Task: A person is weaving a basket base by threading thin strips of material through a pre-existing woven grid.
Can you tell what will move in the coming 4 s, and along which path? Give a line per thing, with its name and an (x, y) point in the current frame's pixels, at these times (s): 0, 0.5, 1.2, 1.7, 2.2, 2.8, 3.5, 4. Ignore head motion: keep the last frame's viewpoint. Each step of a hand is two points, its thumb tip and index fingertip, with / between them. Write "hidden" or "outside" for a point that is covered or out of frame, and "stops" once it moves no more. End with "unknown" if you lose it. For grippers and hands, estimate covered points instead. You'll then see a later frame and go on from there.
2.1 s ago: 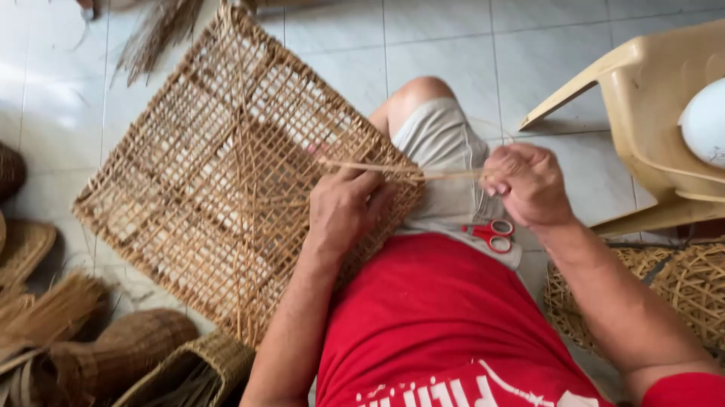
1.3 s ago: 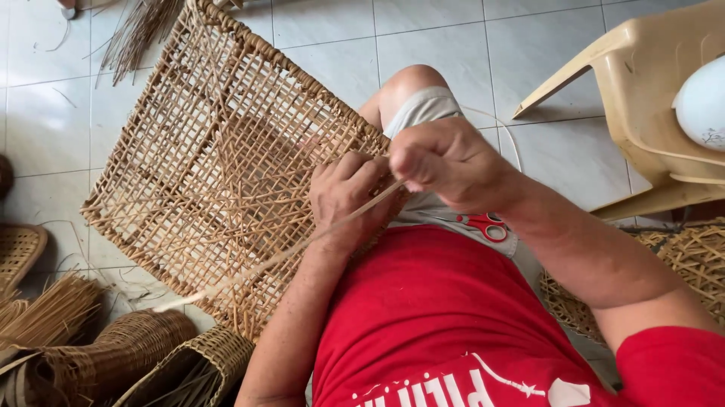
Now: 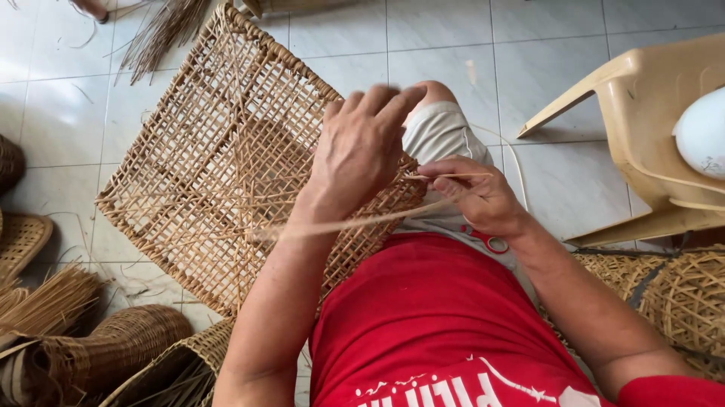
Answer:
long thin rattan strip: (391, 215) (453, 94) (433, 126) (475, 156) (491, 163) (507, 160) (450, 127) (543, 157)
left hand: (390, 122)/(421, 97) (391, 182)/(408, 142) (392, 179)/(403, 148) (422, 181)/(411, 161) (425, 179)/(416, 159) (452, 181)/(454, 169) (446, 166)/(441, 161) (421, 188)/(437, 148)
right hand: (436, 179)/(422, 172) (456, 153)/(433, 179) (468, 141)/(474, 174) (562, 106)/(544, 142) (451, 187)/(438, 173) (447, 174)/(436, 175) (446, 173)/(443, 177) (485, 204)/(489, 186)

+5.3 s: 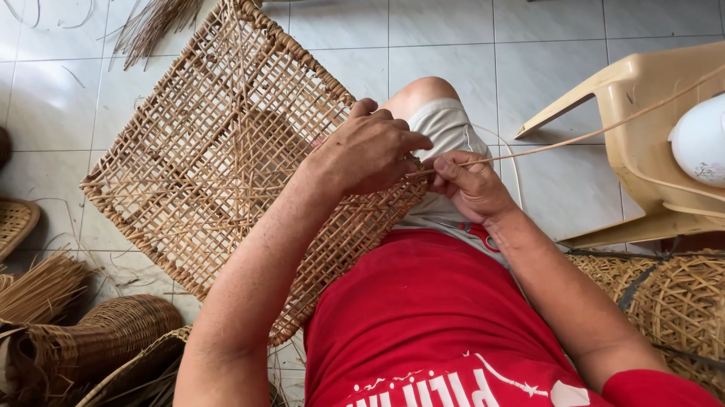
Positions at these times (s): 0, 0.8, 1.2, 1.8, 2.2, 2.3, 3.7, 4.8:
square woven rattan basket base: (252, 167) (249, 170) (253, 170) (253, 172) (257, 172) (257, 166) (275, 176) (261, 197)
long thin rattan strip: (566, 141) (568, 129) (565, 140) (561, 145) (567, 135) (570, 142) (575, 120) (520, 112)
left hand: (417, 167)/(423, 152) (424, 152)/(413, 158) (424, 137)/(426, 131) (368, 191)/(363, 183) (386, 185)/(380, 168) (413, 187)/(421, 154) (432, 189)/(420, 139) (370, 233)/(350, 199)
right hand: (435, 158)/(435, 179) (436, 161)/(438, 183) (438, 164)/(427, 168) (446, 159)/(441, 184) (449, 158)/(444, 180) (449, 158)/(444, 180) (439, 152)/(435, 176) (416, 140)/(406, 173)

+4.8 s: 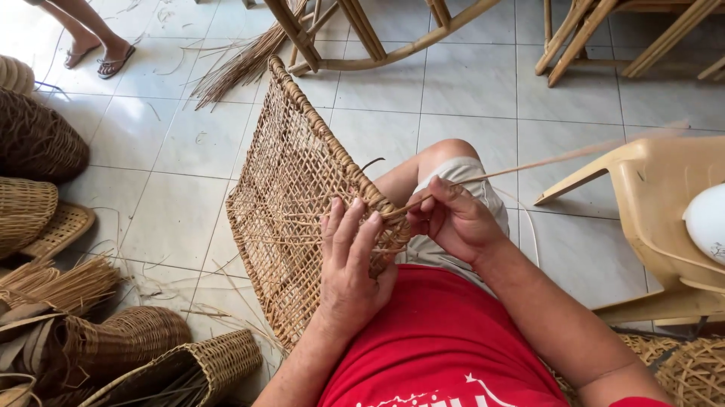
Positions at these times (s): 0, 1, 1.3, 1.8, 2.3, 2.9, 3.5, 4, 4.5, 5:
square woven rattan basket base: (304, 209) (119, 232) (89, 198) (423, 162) (408, 183) (386, 185) (385, 165) (381, 156) (386, 148) (378, 147)
long thin rattan strip: (527, 165) hidden hidden outside (89, 114) (191, 34) (280, 130) (302, 176) (291, 177) (313, 291)
left hand: (390, 252)/(378, 215) (20, 266)/outside outside (254, 287)/(203, 189) (297, 276)/(259, 185) (283, 252)/(256, 155) (276, 207)/(219, 144) (258, 180)/(214, 123) (265, 182)/(212, 125) (234, 136)/(210, 111)
right hand: (438, 181)/(427, 207) (316, 161)/(311, 154) (353, 108)/(348, 89) (531, 166)/(522, 150) (484, 179)/(446, 131) (224, 139)/(223, 193) (285, 191)/(299, 244) (317, 243)/(333, 285) (309, 243)/(334, 275) (308, 299)/(302, 281)

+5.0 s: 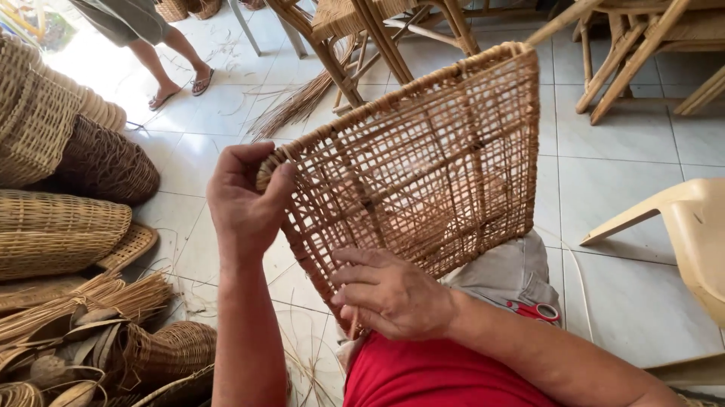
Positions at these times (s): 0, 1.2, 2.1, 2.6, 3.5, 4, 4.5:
square woven rattan basket base: (413, 181) (381, 175) (362, 210) (362, 216) (362, 221) (361, 221) (364, 214)
long thin rattan strip: (349, 311) hidden (310, 347) (420, 292) (435, 270) (426, 276) (407, 287)
left hand: (289, 169)/(272, 148) (279, 266)/(273, 265) (326, 313)/(308, 309) (336, 330)/(316, 308) (325, 260)/(320, 260) (339, 245)/(335, 247) (329, 242)/(326, 239)
right hand: (344, 317)/(339, 301) (423, 92)/(418, 82) (350, 288)/(366, 293) (367, 285)/(382, 299) (367, 280)/(380, 295) (367, 282)/(386, 291) (363, 283)/(380, 293)

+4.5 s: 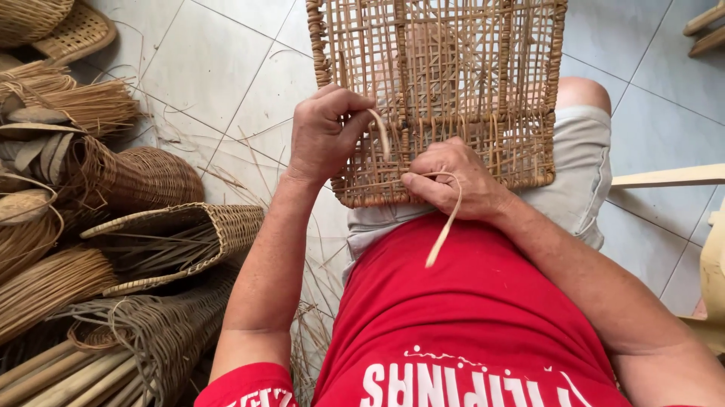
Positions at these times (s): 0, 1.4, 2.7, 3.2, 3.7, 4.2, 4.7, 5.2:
long thin rattan strip: (458, 194) (476, 177) (521, 126) (520, 135) (548, 125) (569, 134) (530, 161) (370, 289)
left hand: (376, 109)/(374, 102) (365, 131)/(361, 127) (360, 224)/(350, 196) (370, 215)/(365, 201) (406, 231)/(401, 217) (413, 219)/(410, 211) (407, 221)/(423, 214) (439, 207)/(439, 203)
right hand: (405, 174)/(421, 191) (414, 175)/(427, 194) (462, 149)/(456, 175) (459, 158)/(455, 182) (497, 150)/(493, 172) (606, 105)/(591, 111) (678, 102)/(644, 95) (434, 217)/(435, 204)

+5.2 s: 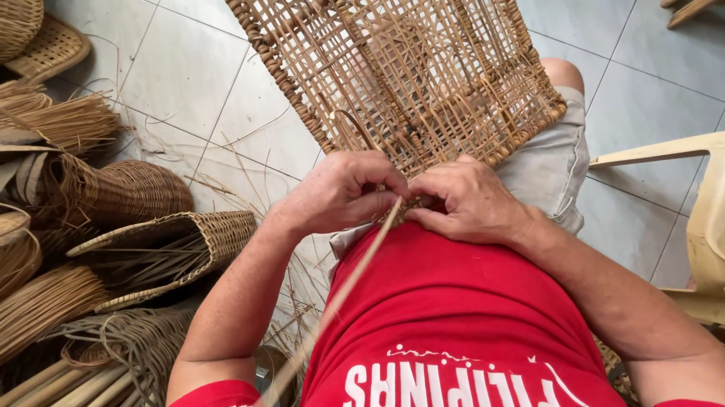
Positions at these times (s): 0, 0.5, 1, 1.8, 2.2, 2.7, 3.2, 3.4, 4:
long thin rattan strip: (346, 288) (298, 233) (322, 263) (365, 292) (366, 294) (361, 283) (355, 289) (358, 291) (358, 279)
left hand: (406, 202)/(406, 198) (391, 175)/(397, 167) (308, 200)/(314, 181) (369, 209)/(375, 200) (373, 218)/(370, 216) (359, 219)/(345, 228) (375, 207)/(366, 216) (380, 208)/(371, 207) (359, 219)/(353, 224)
right hand: (407, 212)/(407, 199) (397, 217)/(390, 195) (399, 196)/(383, 191) (410, 196)/(386, 193) (392, 216)/(385, 211) (415, 194)/(407, 183) (415, 190)/(407, 187) (415, 190)/(404, 187) (398, 206)/(397, 203)

